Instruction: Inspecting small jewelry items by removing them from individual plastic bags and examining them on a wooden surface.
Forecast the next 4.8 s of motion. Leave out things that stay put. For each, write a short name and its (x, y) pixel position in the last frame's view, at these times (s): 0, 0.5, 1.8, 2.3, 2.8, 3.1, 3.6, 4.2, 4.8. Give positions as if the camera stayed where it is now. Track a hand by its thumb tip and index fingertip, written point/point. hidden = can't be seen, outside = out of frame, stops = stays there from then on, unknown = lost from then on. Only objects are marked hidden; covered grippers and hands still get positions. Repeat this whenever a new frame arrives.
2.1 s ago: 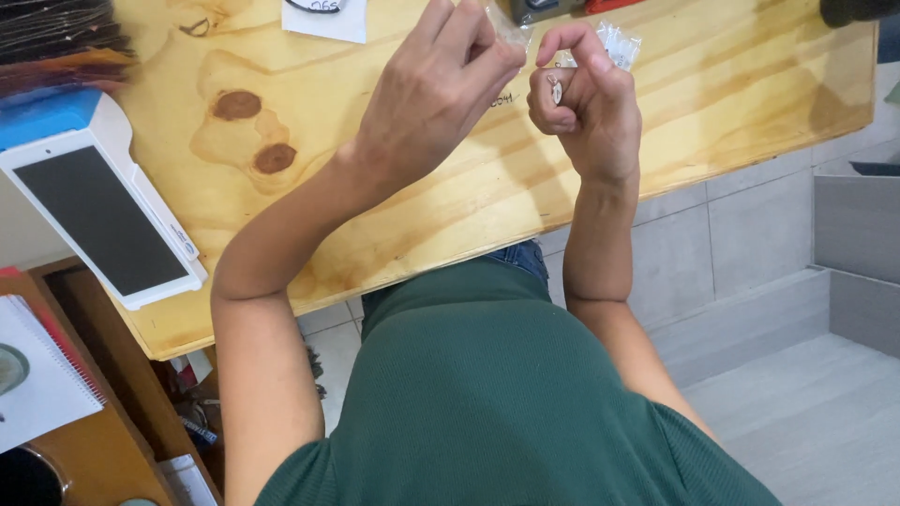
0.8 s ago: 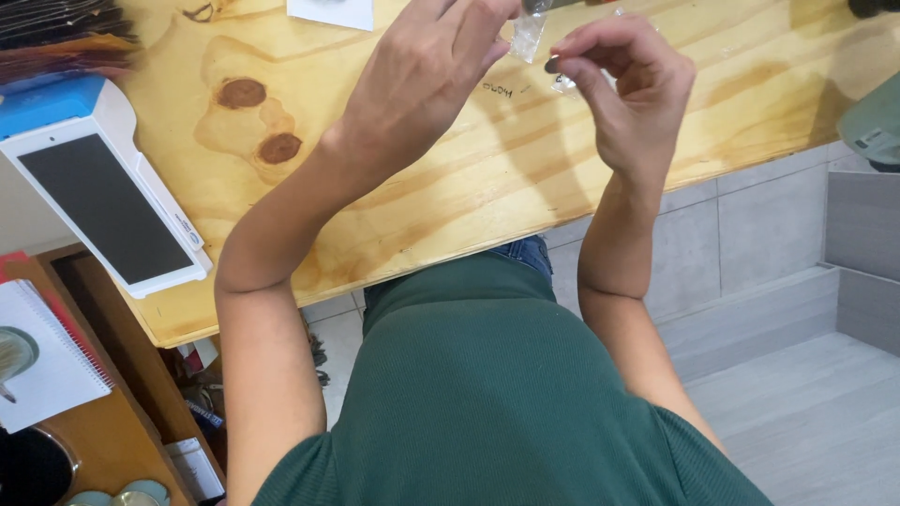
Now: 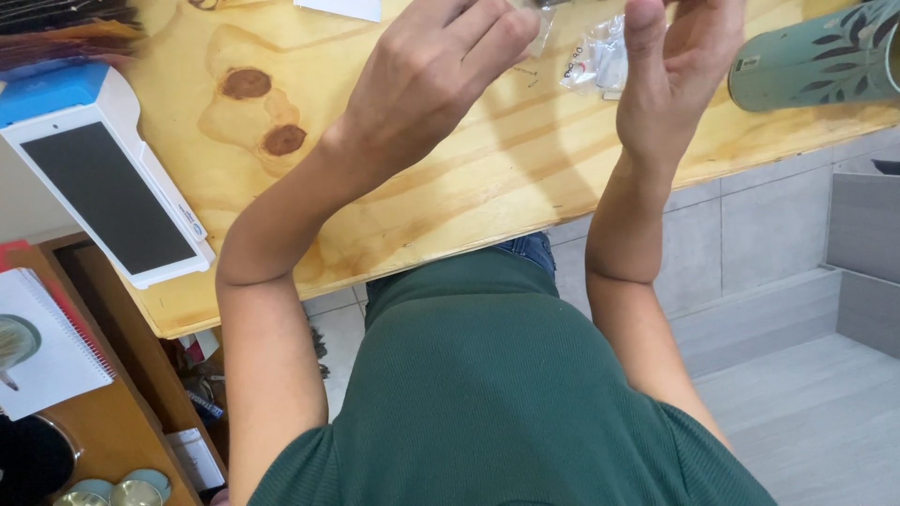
round silver pendant: (579, 45) (592, 35) hidden (504, 36) stops
small clear labelled plastic bag: (578, 66) (578, 66) (578, 66) (578, 66) (578, 66) (596, 61) (663, 70) (595, 93) (628, 111)
red chili charm: (581, 73) (581, 73) (581, 73) (581, 73) (581, 73) (594, 70) (639, 97) (582, 112) (605, 116)
left hand: (506, 21)/(506, 45) (524, 55)/(525, 1) (498, 52)/(492, 47) (478, 4)/(470, 3) unknown
right hand: (619, 7)/outside (585, 50)/(569, 51) (642, 36)/(648, 45) (659, 84)/(666, 69) (569, 110)/(598, 73) (590, 77)/(599, 56) (643, 62)/(679, 19) (582, 87)/(608, 46) (542, 102)/(558, 85)

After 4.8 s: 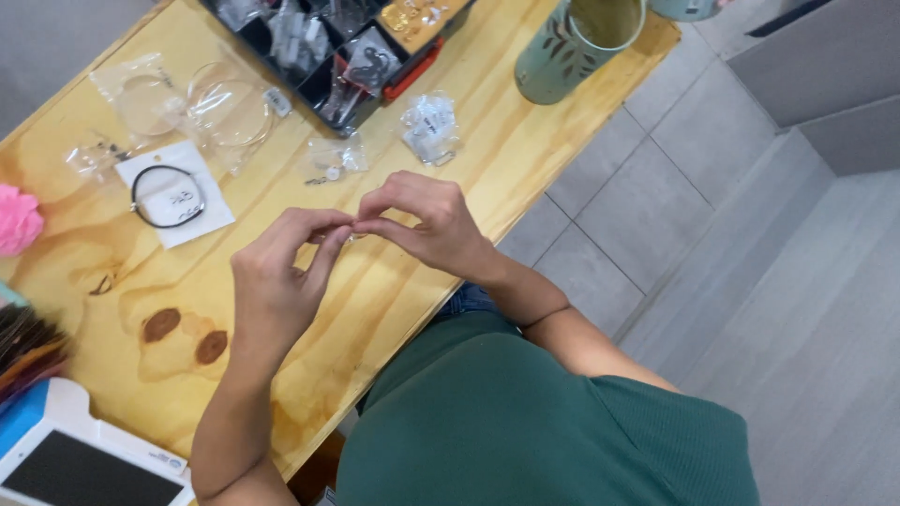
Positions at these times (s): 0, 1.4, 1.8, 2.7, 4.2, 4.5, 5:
small clear labelled plastic bag: (354, 232) (363, 229) (363, 226) (368, 251) (430, 303) (401, 284) (279, 272)
red chili charm: (354, 236) hidden hidden (357, 271) (430, 318) (406, 300) (351, 263)
left hand: (350, 229)/(354, 222) (348, 230)/(344, 237) (347, 229)/(343, 238) (352, 239)/(359, 221) (390, 302)/(382, 299) (382, 285)/(368, 259) (349, 238)/(351, 236)
right hand: (351, 224)/(351, 210) (357, 227)/(354, 222) (356, 224)/(356, 215) (356, 247)/(360, 235) (408, 297)/(405, 281) (391, 279)/(387, 271) (392, 248)/(381, 210)

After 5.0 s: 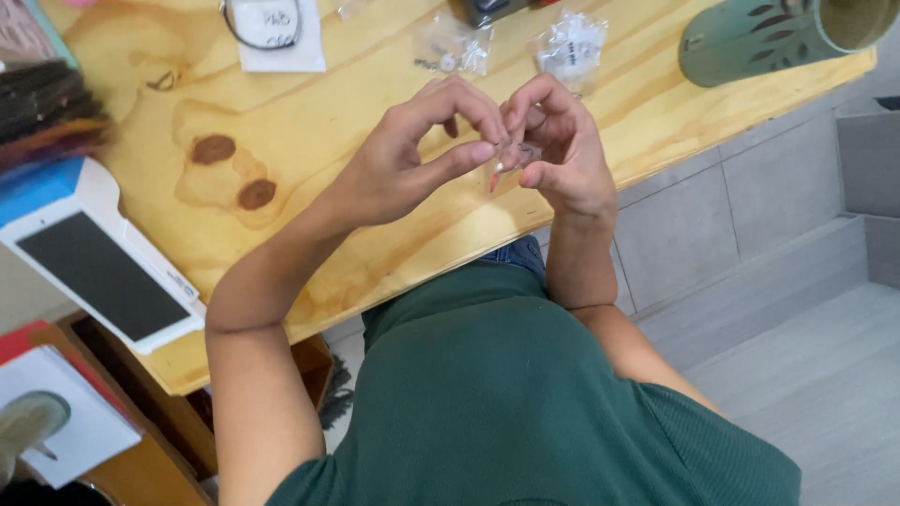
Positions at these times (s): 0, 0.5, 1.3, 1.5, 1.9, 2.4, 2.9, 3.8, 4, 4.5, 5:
small clear labelled plastic bag: (512, 155) (514, 109) (421, 96) (402, 122) (398, 118) (408, 123) (386, 130) (352, 142) (351, 150) (357, 158) (357, 158)
red chili charm: (496, 173) (505, 126) (474, 100) (457, 108) (456, 93) (470, 107) (426, 108) (416, 122) (416, 112) (413, 85) (380, 137)
left hand: (490, 143)/(490, 141) (494, 110)/(487, 114) (441, 104)/(443, 86) (423, 117)/(422, 88) (429, 129)/(417, 103) (434, 117)/(434, 109) (354, 102)/(342, 35) (370, 143)/(344, 129) (357, 136)/(335, 144) (360, 82)/(349, 67) (281, 164)/(339, 71)
right hand: (529, 174)/(526, 125) (529, 109)/(538, 103) (471, 115)/(475, 91) (462, 114)/(465, 98) (469, 93)/(464, 97) (464, 85)/(471, 84) (890, 127)/(896, 92) (425, 121)/(428, 112) unknown

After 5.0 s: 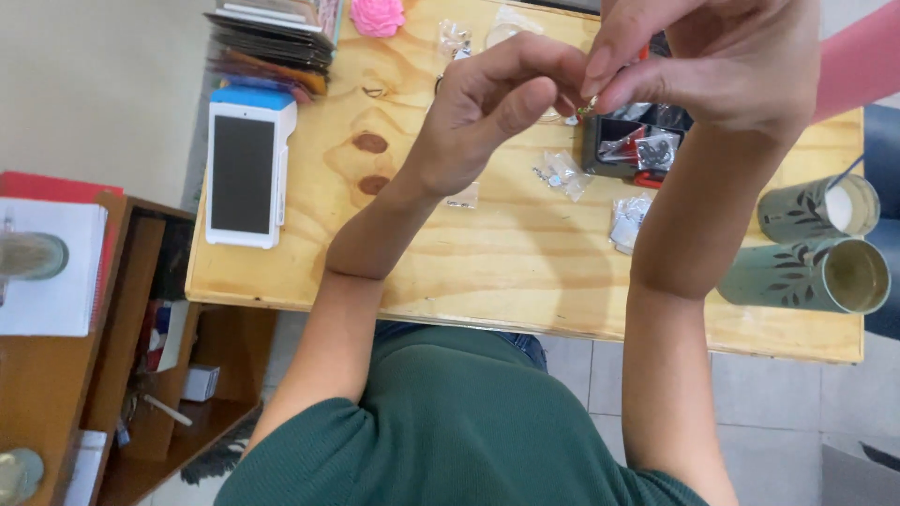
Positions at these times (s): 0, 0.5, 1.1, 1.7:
red chili charm: (586, 105) (538, 90) (520, 92) hidden
left hand: (544, 81)/(584, 69) (532, 100)/(544, 79) (510, 81)/(518, 76) (522, 64)/(527, 48)
right hand: (593, 108)/(605, 75) (535, 91)/(553, 76) (519, 83)/(522, 60) (537, 92)/(508, 47)

